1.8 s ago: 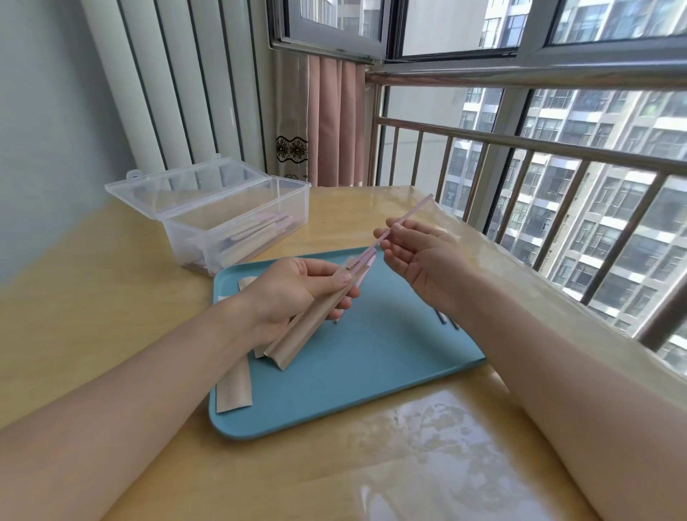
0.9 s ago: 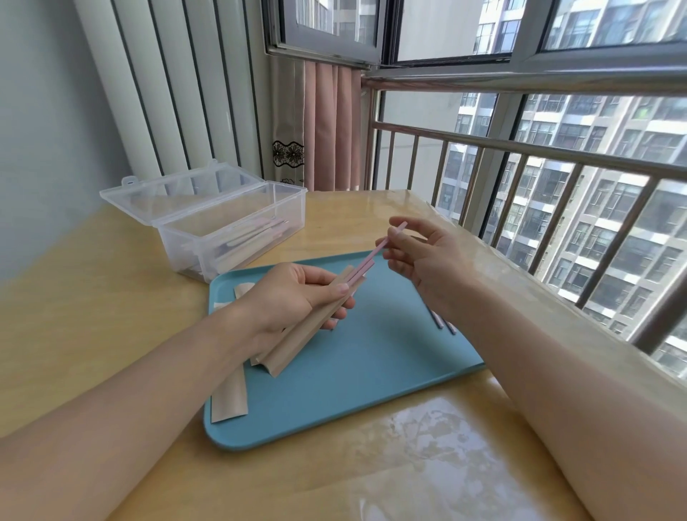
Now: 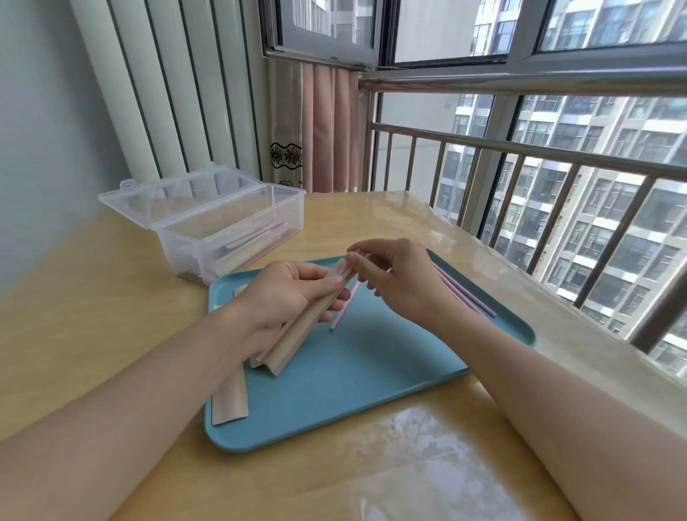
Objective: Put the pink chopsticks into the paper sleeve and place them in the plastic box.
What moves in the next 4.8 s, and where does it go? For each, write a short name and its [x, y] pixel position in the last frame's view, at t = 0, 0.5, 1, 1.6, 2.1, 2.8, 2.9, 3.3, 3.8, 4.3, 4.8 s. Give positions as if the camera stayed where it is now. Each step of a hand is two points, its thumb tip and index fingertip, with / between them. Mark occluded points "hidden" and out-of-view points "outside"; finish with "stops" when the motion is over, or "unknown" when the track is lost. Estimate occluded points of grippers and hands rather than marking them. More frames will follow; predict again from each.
brown paper sleeve: [306, 320] [301, 214] [225, 187] hidden hidden hidden hidden hidden hidden hidden hidden
brown paper sleeve: [243, 292] [243, 292] [243, 292] [243, 292] [256, 325] [300, 304] [295, 301] [258, 309] [198, 297] [267, 287] [307, 302]
brown paper sleeve: [229, 391] [229, 391] [229, 391] [229, 391] [229, 391] [229, 391] [229, 391] [229, 391] [209, 374] [266, 376] [266, 376]
pink chopstick: [346, 305] [346, 305] [346, 305] [346, 305] [377, 303] [370, 263] [372, 262] [364, 276] [356, 285] [358, 265] [379, 233]
left hand: [342, 280]/[346, 284] [259, 187]/[261, 224] [191, 206]/[197, 224] [286, 300]/[241, 298] [275, 284]/[250, 300] [313, 288]/[323, 286] [312, 272]/[322, 286] [302, 273]/[294, 297] [223, 355]/[222, 311] [309, 231]/[304, 272] [329, 278]/[326, 291]
right hand: [353, 254]/[348, 260] [358, 187]/[356, 199] [267, 149]/[268, 157] [342, 295]/[386, 287] [371, 293]/[393, 297] [365, 254]/[358, 252] [364, 248]/[359, 250] [352, 251]/[340, 262] [343, 260]/[333, 272] [358, 238]/[343, 252] [400, 209]/[385, 222]

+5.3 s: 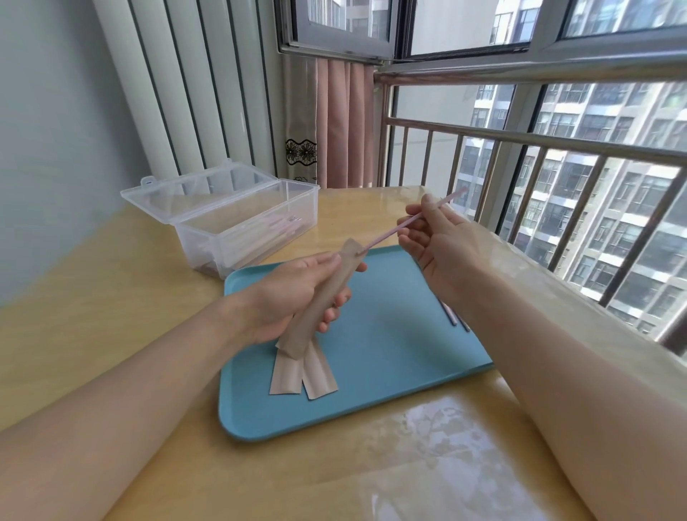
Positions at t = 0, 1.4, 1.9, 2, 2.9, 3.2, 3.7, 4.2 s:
brown paper sleeve: [321, 300] [319, 307] [316, 317] [321, 311] [318, 313] [323, 314] stops
pink chopstick: [412, 219] [365, 260] [358, 261] [353, 259] [358, 260] [366, 263] stops
pink chopstick: [464, 323] [464, 323] [464, 323] [464, 323] [411, 264] [406, 217] [392, 227] [372, 247]
left hand: [342, 256]/[366, 271] [345, 268]/[366, 288] [346, 271]/[361, 294] [342, 275]/[359, 297] [341, 275]/[357, 296] [350, 276]/[365, 298] [353, 274]/[371, 293] [349, 272]/[368, 292]
right hand: [426, 195]/[407, 211] [376, 229]/[367, 249] [412, 235]/[438, 258] [419, 277]/[454, 276] [407, 266]/[414, 273] [406, 212]/[397, 217] [384, 229]/[382, 239] [392, 225]/[393, 208]

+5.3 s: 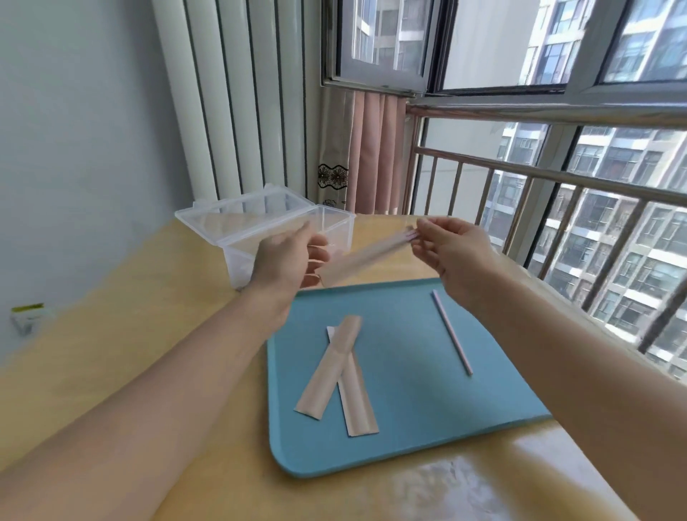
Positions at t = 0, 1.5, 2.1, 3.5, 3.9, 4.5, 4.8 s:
brown paper sleeve: [330, 366] [342, 334] [371, 339] [356, 337] [355, 335] [354, 332] [352, 339]
pink chopstick: [452, 332] [422, 303] [432, 272] [444, 265] [441, 272] [440, 272] [424, 291]
left hand: [311, 223]/[330, 244] [355, 305]/[359, 314] [377, 299]/[392, 308] [377, 289]/[386, 303] [377, 286]/[386, 300] [378, 290]/[383, 299] [377, 297]/[382, 308]
right hand: [415, 224]/[415, 228] [418, 299]/[418, 304] [426, 268]/[424, 265] [433, 263]/[441, 270] [432, 267]/[437, 272] [424, 273]/[430, 276] [407, 294]/[406, 299]

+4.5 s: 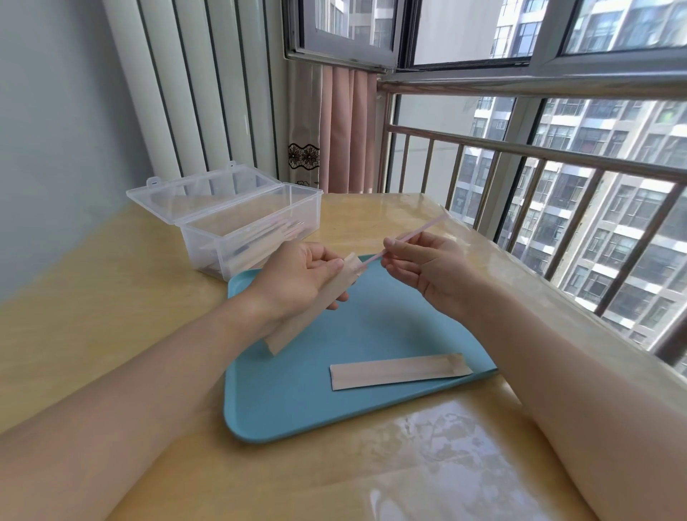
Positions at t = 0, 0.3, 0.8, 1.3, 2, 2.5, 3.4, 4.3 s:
brown paper sleeve: [316, 304] [314, 311] [312, 308] [315, 309] [314, 315] [324, 320] [326, 317] [316, 313]
pink chopstick: [399, 241] [384, 260] [369, 265] [363, 271] [353, 267] [371, 282] [379, 270] [364, 266]
pink chopstick: hidden hidden hidden hidden [447, 298] [414, 243] [407, 238] [367, 258]
left hand: [339, 261]/[346, 271] [339, 269]/[344, 280] [337, 268]/[342, 276] [340, 269]/[345, 278] [340, 284]/[350, 290] [353, 293]/[359, 292] [354, 286]/[361, 286] [341, 277]/[349, 281]
right hand: [385, 243]/[391, 246] [368, 265]/[368, 270] [394, 238]/[384, 248] [371, 256]/[359, 270] [431, 276]/[451, 286] [437, 216]/[433, 220] [423, 221]/[418, 222] [395, 239]/[381, 236]

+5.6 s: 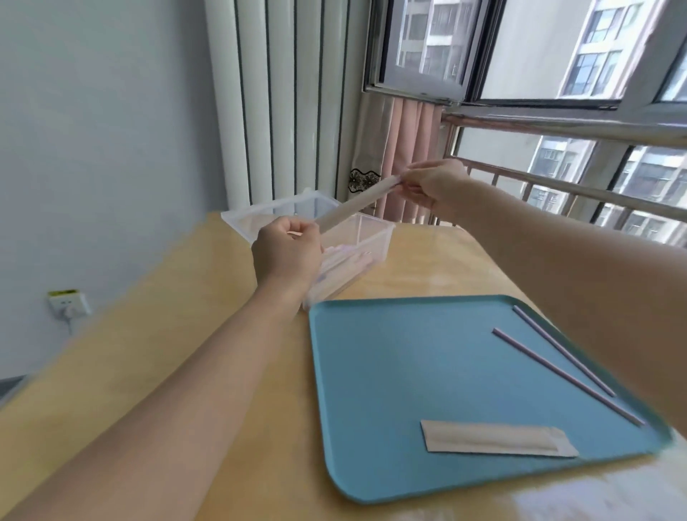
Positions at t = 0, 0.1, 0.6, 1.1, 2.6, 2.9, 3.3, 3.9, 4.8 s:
brown paper sleeve: [355, 205] [346, 224] hidden hidden hidden hidden hidden hidden hidden
brown paper sleeve: [498, 438] [498, 438] [494, 437] [466, 359] [396, 305] [397, 317] [412, 320] [417, 317] [407, 317]
pink chopstick: [564, 350] [564, 350] [564, 350] [557, 370] [436, 284] [432, 274] [460, 237] [470, 240] [439, 265]
left hand: [311, 226]/[320, 230] [315, 220]/[321, 229] [490, 456]/[458, 396] [455, 365]/[457, 364] [419, 301]/[419, 317] [398, 298]/[416, 306] [417, 293]/[441, 302] [426, 296]/[448, 301] [414, 293]/[438, 311]
right hand: [401, 180]/[402, 179] [375, 199]/[376, 198] [503, 341]/[562, 341] [516, 348]/[547, 354] [466, 244]/[459, 250] [473, 234]/[467, 241] [508, 198]/[500, 199] [505, 207]/[494, 204] [446, 254]/[434, 262]

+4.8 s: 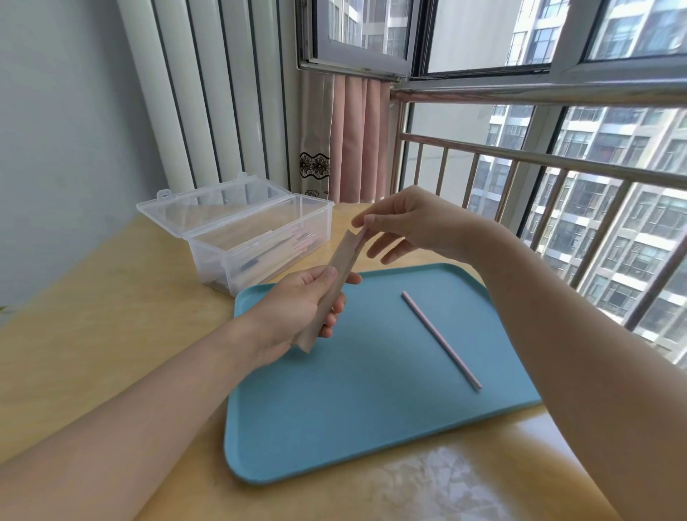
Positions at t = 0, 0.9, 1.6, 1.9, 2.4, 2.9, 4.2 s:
brown paper sleeve: [327, 291] [325, 310] [327, 306] [329, 305] [326, 304] [318, 299] hidden
pink chopstick: [360, 235] [360, 248] [360, 244] [364, 243] [355, 248] hidden hidden
pink chopstick: [441, 341] [390, 214] [395, 195] [393, 196] [359, 234] [340, 241] hidden
left hand: [334, 266]/[361, 282] [340, 279]/[354, 282] [341, 278]/[356, 270] [341, 274]/[359, 270] [335, 271]/[357, 270] [325, 266]/[346, 267] [208, 267]/[194, 265]
right hand: [365, 222]/[355, 233] [400, 193]/[400, 186] [405, 175]/[411, 173] [403, 174]/[410, 174] [353, 231]/[357, 226] [353, 222]/[348, 215] [303, 204]/[314, 206]

